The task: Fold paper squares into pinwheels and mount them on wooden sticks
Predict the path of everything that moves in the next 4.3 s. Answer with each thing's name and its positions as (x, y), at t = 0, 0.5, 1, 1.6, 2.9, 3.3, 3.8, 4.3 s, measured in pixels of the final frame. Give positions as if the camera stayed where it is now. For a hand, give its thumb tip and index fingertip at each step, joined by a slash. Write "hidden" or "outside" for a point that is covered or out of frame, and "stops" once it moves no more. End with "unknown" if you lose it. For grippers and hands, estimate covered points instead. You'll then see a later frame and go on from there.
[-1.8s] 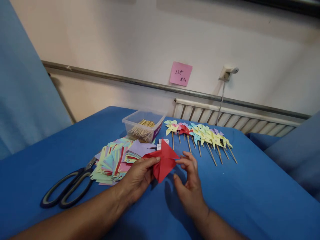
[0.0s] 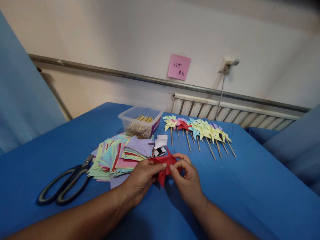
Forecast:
red paper pinwheel: (166, 165) (168, 169) (169, 177) (170, 168) (164, 165) stops
left hand: (168, 164)/(169, 166) (167, 168)/(170, 166) (170, 175)/(168, 168) (171, 166)/(174, 163) (168, 165)/(168, 162) (167, 164)/(168, 163) (168, 164)/(169, 162) (165, 162)/(167, 160)
right hand: (172, 167)/(174, 174) (178, 159)/(175, 155) (168, 171)/(169, 164) (173, 162)/(176, 160) (170, 169)/(172, 174) (169, 170)/(171, 174) (171, 169)/(172, 172) (186, 154)/(177, 158)

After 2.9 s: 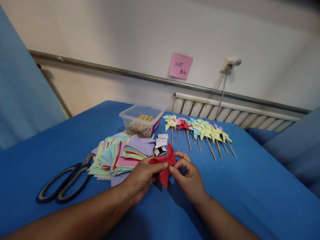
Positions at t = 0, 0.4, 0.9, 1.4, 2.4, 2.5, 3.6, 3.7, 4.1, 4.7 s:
red paper pinwheel: (166, 165) (165, 164) (166, 164) (166, 163) (168, 168) (169, 167) (167, 173) (168, 171) (169, 172) (173, 182)
left hand: (169, 164)/(169, 162) (168, 163)/(169, 162) (169, 163)/(170, 162) (166, 161)/(168, 159) (170, 168)/(170, 170) (170, 168)/(170, 169) (168, 172)/(165, 171) (169, 171)/(166, 169) (170, 170)/(168, 168) (174, 181)/(170, 177)
right hand: (171, 169)/(173, 173) (170, 169)/(172, 173) (172, 168)/(173, 172) (187, 154)/(178, 157) (171, 167)/(170, 166) (172, 165)/(170, 164) (179, 156)/(172, 165) (182, 153)/(174, 161) (174, 157)/(174, 162) (160, 153)/(155, 148)

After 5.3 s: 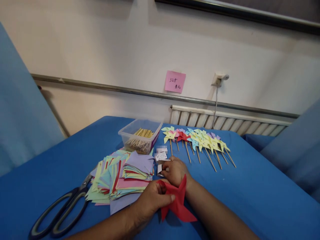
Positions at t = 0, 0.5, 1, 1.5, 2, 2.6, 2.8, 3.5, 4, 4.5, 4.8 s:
red paper pinwheel: (177, 199) (176, 200) (177, 200) (176, 199) (175, 198) (173, 190) (171, 185) stops
left hand: (177, 200)/(175, 194) (177, 200)/(176, 194) (178, 200)/(177, 194) (178, 199)/(178, 194) (177, 198)/(178, 191) (174, 189)/(174, 185) (173, 183)/(174, 180) (171, 179)/(172, 178) stops
right hand: (163, 172)/(162, 171) (164, 172)/(162, 172) (161, 174)/(159, 170) (164, 173)/(162, 174) (165, 168)/(164, 169) (181, 174)/(181, 177) (184, 181)/(184, 184) (188, 184)/(185, 183) (187, 178)/(187, 182) (188, 179)/(187, 183) (188, 178)/(187, 179)

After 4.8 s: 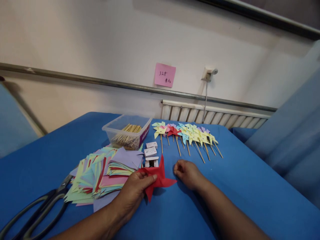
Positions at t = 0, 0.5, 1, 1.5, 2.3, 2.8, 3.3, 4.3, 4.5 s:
right hand: (177, 172)/(176, 173) (178, 174)/(177, 177) (178, 175)/(177, 178) (180, 176)/(178, 177) (179, 175)/(178, 176) (180, 174)/(180, 177) (161, 186)/(160, 190) (164, 181)/(163, 184) (164, 180)/(163, 184)

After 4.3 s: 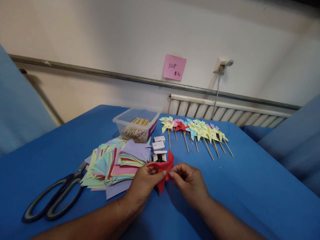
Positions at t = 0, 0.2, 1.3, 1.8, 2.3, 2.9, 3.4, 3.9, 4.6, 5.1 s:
red paper pinwheel: (164, 169) (164, 169) (168, 169) (169, 172) (169, 174) (168, 174) (169, 172) (169, 173) (169, 173) (168, 170)
left hand: (170, 172)/(168, 168) (169, 172)/(167, 168) (168, 175)/(168, 174) (165, 177)/(168, 175) (164, 179)/(168, 178) (164, 179)/(168, 178) (166, 176)/(167, 174) (167, 173)/(168, 173) (168, 175)/(169, 175) (168, 170)/(165, 175)
right hand: (172, 173)/(170, 177) (172, 173)/(171, 177) (172, 174)/(175, 163) (169, 176)/(172, 177) (171, 175)/(171, 177) (171, 176)/(171, 178) (170, 175)/(170, 175) (171, 175)/(170, 174) (170, 174)/(168, 171) (170, 172)/(168, 170)

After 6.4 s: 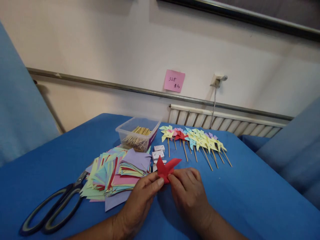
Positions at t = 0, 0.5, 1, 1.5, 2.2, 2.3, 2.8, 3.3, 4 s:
red paper pinwheel: (166, 171) (162, 172) (162, 171) (167, 184) (168, 191) (169, 192) (169, 181) (168, 166) (168, 166)
wooden stick: hidden hidden hidden hidden hidden hidden (160, 105) (183, 172) (179, 187)
left hand: (165, 180)/(171, 173) (163, 174)/(165, 173) (163, 175)/(163, 172) (169, 182)/(166, 184) (170, 187)/(167, 189) (171, 186)/(168, 189) (167, 181)/(166, 182) (169, 167)/(167, 171) (169, 167)/(168, 169)
right hand: (172, 186)/(167, 179) (167, 192)/(162, 179) (171, 192)/(162, 182) (162, 149)/(158, 146) unknown

